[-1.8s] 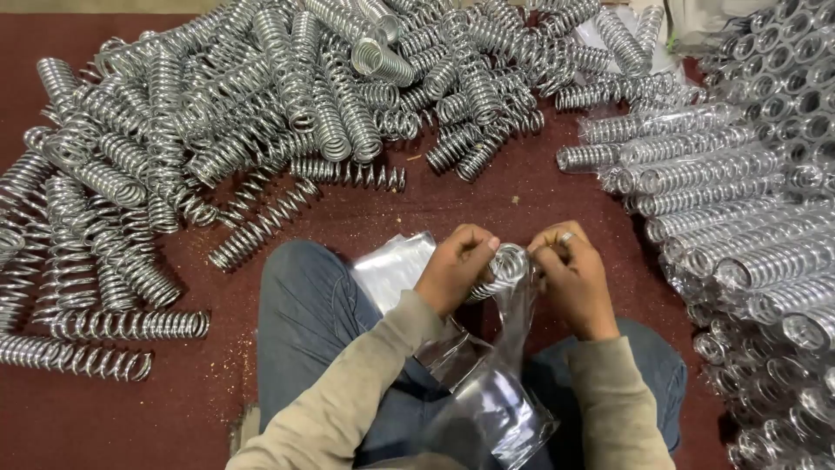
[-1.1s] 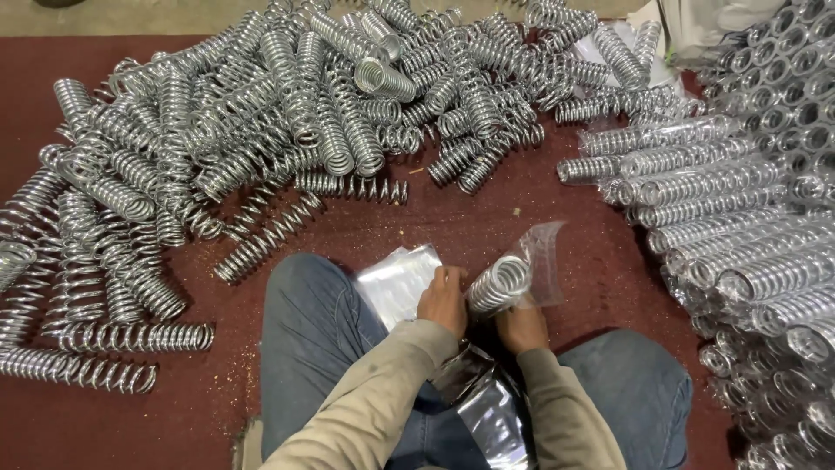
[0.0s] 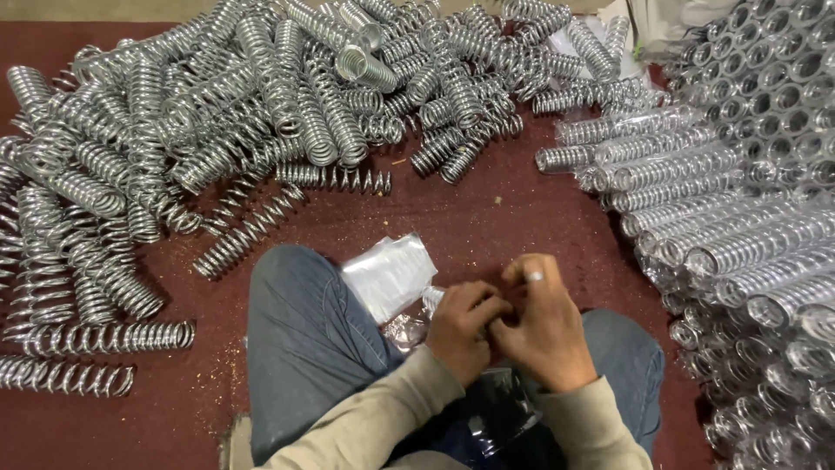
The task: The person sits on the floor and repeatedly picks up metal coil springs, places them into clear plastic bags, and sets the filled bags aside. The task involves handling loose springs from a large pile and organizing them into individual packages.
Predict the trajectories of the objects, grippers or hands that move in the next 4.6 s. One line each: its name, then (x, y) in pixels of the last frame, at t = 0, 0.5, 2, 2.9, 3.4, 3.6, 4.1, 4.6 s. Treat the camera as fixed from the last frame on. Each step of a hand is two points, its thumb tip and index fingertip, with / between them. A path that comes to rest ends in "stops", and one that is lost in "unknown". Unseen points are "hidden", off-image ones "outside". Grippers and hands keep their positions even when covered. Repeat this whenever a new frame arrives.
metal coil spring: (467, 311) (683, 175) hidden hidden hidden hidden hidden hidden
metal coil spring: (249, 231) (261, 224) (473, 259) (473, 259) (481, 259) (481, 269) (485, 272) (474, 313)
clear plastic bag: (457, 308) (682, 169) hidden hidden hidden hidden hidden hidden
clear plastic bag: (498, 407) (498, 407) (432, 316) (455, 400) (506, 271) (481, 275) (487, 265) (479, 313)
left hand: (493, 323)/(506, 312) (252, 253)/(215, 234) (433, 331)/(413, 296) (437, 325)/(469, 376) (478, 231)/(475, 249) (445, 257)/(454, 271) (471, 298)/(469, 268) (491, 303)/(497, 264)
right hand: (503, 314)/(510, 283) (694, 232)/(702, 188) (431, 344)/(439, 274) (488, 345)/(504, 356) (505, 240)/(496, 249) (487, 279)/(485, 282) (490, 310)/(486, 293) (481, 300)/(476, 297)

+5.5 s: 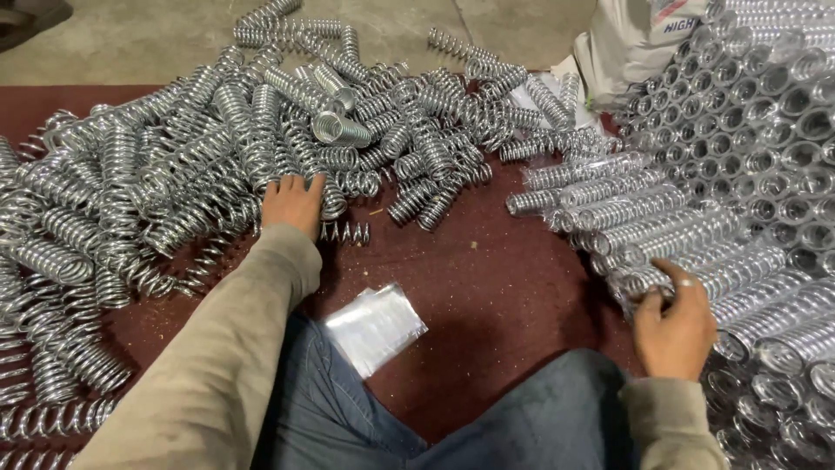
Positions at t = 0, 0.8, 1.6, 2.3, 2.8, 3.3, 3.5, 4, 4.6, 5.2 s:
metal coil spring: (317, 176) (463, 334) (436, 336) (436, 336) (447, 332) (442, 339) (445, 341) (435, 360) (522, 301) hidden
metal coil spring: (333, 232) (333, 232) (333, 232) (333, 232) (333, 232) (333, 232) (333, 232) (333, 232) (333, 232) (360, 256)
clear plastic bag: hidden hidden (407, 293) (435, 445) (473, 347) (452, 353) (450, 336) (436, 351) (523, 300) hidden
left hand: (302, 212)/(320, 176) (368, 408)/(404, 384) (383, 288)/(382, 279) (416, 414)/(435, 449) (439, 308)/(438, 320) (414, 350)/(426, 325) (445, 361)/(439, 321) (466, 380)/(444, 327) (409, 302)/(386, 290) (384, 257)/(380, 256)
right hand: (660, 297)/(656, 262) (472, 296)/(468, 290) (417, 342)/(473, 270) (458, 409)/(465, 423) (463, 308)/(457, 329) (449, 352)/(452, 331) (459, 371)/(454, 350) (453, 345)/(442, 337) (555, 328)/(546, 292) (527, 295)/(537, 266)

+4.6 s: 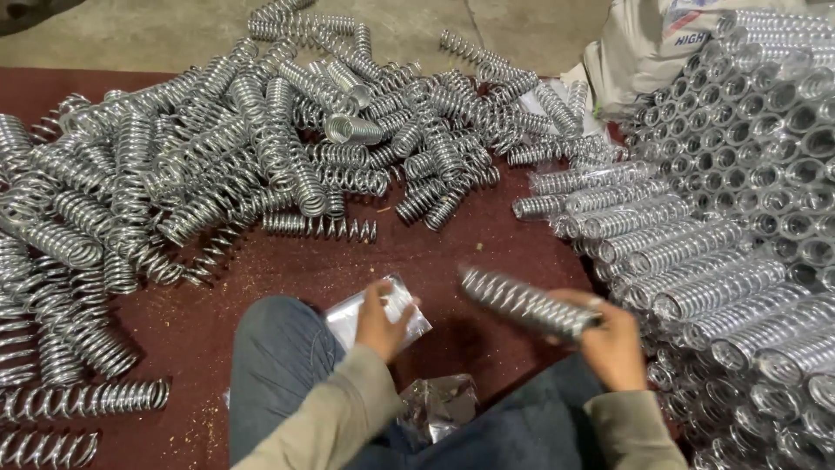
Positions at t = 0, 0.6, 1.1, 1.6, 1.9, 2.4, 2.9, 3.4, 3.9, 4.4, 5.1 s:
metal coil spring: (320, 227) (370, 254) (473, 329) (480, 331) (480, 331) (479, 319) (472, 320) (464, 306) (479, 364) (666, 248) hidden
metal coil spring: (421, 200) (421, 200) (421, 200) (421, 200) (421, 200) (421, 200) (421, 200) (421, 200) (421, 200) (421, 200) (493, 320)
clear plastic bag: (440, 406) (440, 406) (432, 397) (442, 412) (468, 442) (488, 368) (467, 312) (465, 297) (477, 364) (664, 242) hidden
left hand: (415, 301)/(392, 289) (392, 256)/(387, 254) (411, 376)/(409, 370) (424, 392)/(410, 365) (493, 405)/(489, 388) (470, 307)/(471, 314) (438, 321)/(431, 322) (471, 360)/(454, 344) (513, 368)/(508, 362) (435, 241)/(425, 227) (430, 376)/(417, 352)
right hand: (559, 333)/(552, 297) (532, 299)/(543, 271) (452, 326)/(463, 313) (452, 379)/(453, 381) (486, 382)/(498, 391) (510, 315)/(505, 322) (467, 314)/(466, 307) (459, 395)/(480, 331) (499, 373)/(521, 366) (700, 316)/(701, 264) (476, 301)/(488, 295)

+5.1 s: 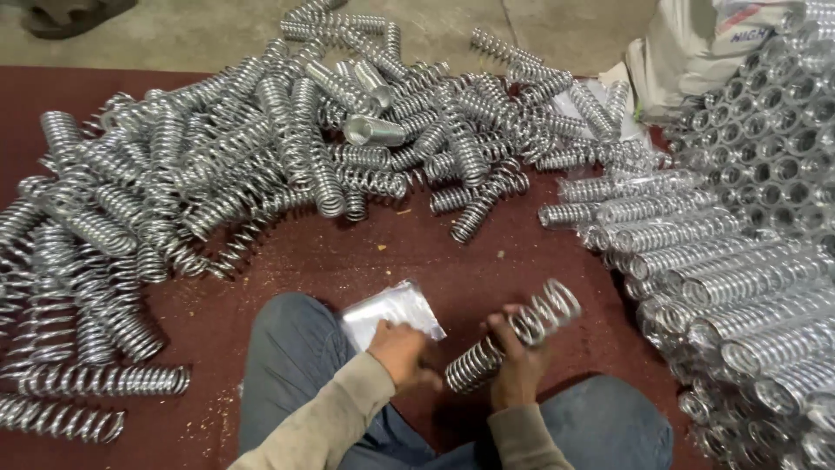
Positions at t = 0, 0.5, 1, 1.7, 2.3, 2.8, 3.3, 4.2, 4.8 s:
metal coil spring: (511, 337) (468, 351) (462, 355) (462, 355) (477, 345) (474, 354) (454, 347) (741, 187) hidden
clear plastic bag: hidden (394, 299) (410, 342) (442, 459) (472, 391) (475, 350) (453, 339) (745, 183) hidden
left hand: (443, 389)/(432, 362) (357, 293)/(365, 289) (404, 315)/(372, 336) (470, 428)/(466, 435) (458, 323)/(449, 341) (470, 387)/(460, 337) (468, 413)/(440, 346) (481, 250)/(464, 221) (471, 245)/(468, 214)
right hand: (494, 316)/(508, 310) (437, 352)/(458, 332) (457, 286)/(457, 277) (497, 398)/(493, 412) (481, 343)/(474, 328) (480, 384)/(489, 363) (484, 363)/(473, 345) (695, 244)/(713, 201) (490, 344)/(495, 328)

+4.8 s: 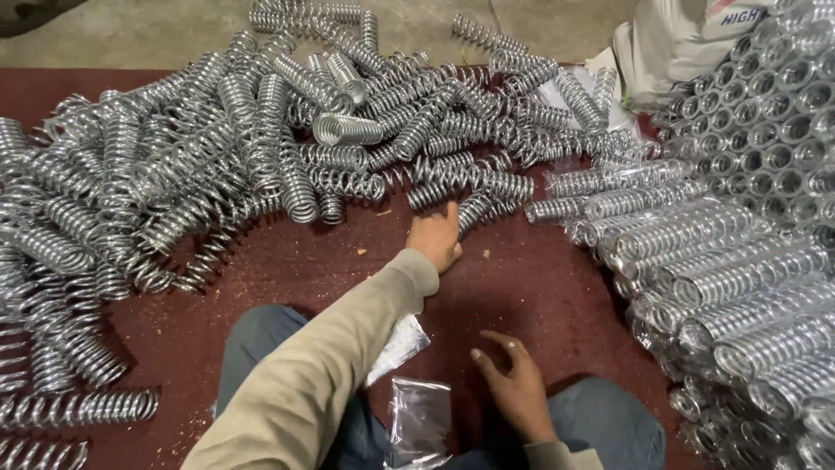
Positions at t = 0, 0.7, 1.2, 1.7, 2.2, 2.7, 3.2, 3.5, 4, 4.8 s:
metal coil spring: (471, 213) (455, 342) (454, 340) (454, 340) (454, 340) (454, 340) (464, 333) (464, 326) (457, 342) (452, 461)
clear plastic bag: (420, 420) (416, 405) (379, 398) outside outside outside (467, 376) (447, 327) (456, 340) (447, 469)
left hand: (455, 246)/(451, 213) (408, 379)/(401, 374) (348, 391)/(332, 432) (445, 453)/(447, 447) (455, 426)/(466, 426) (449, 426)/(452, 435) (454, 304)/(453, 318) (437, 319)/(434, 334) (453, 369)/(447, 334) (482, 458)/(476, 460)
right hand: (475, 353)/(480, 335) (426, 353)/(444, 333) (465, 427)/(509, 385) (482, 425)/(468, 426) (484, 424)/(482, 412) (494, 402)/(483, 425) (488, 313)/(484, 315) (465, 332)/(460, 329) (466, 378)/(462, 345) outside/(460, 456)

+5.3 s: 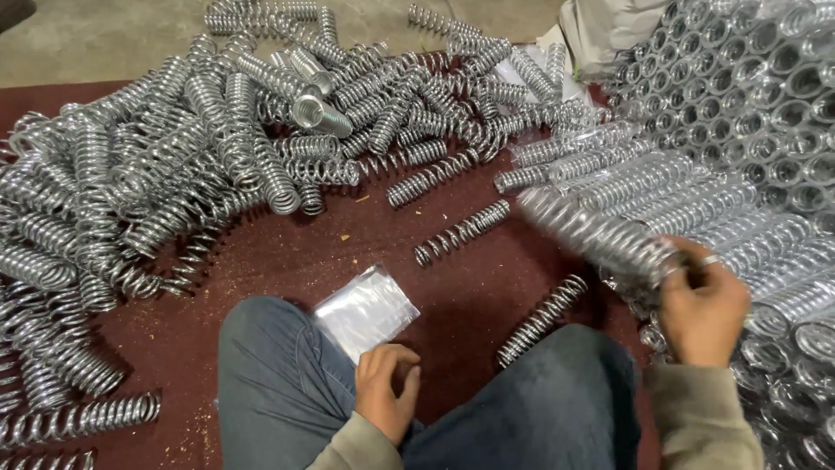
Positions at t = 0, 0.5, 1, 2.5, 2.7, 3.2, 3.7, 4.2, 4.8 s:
metal coil spring: (541, 321) (542, 325) (480, 337) (446, 327) (446, 327) (455, 319) (455, 324) (441, 325) (452, 377)
clear plastic bag: hidden hidden (366, 285) (429, 435) (421, 422) (455, 330) (454, 331) (440, 319) (448, 376)
left hand: (418, 373)/(420, 365) (346, 283)/(333, 274) (331, 290)/(340, 285) (438, 392)/(442, 410) (420, 354)/(419, 355) (426, 309)/(424, 323) (456, 343)/(454, 311) (457, 391)/(424, 333) (495, 394)/(480, 365)
right hand: (654, 271)/(648, 245) (576, 288)/(590, 272) (482, 329)/(509, 336) (460, 372)/(460, 387) (465, 371)/(460, 376) (454, 325)/(449, 319) (455, 342)/(457, 324) (460, 375)/(453, 328) (485, 371)/(462, 336)

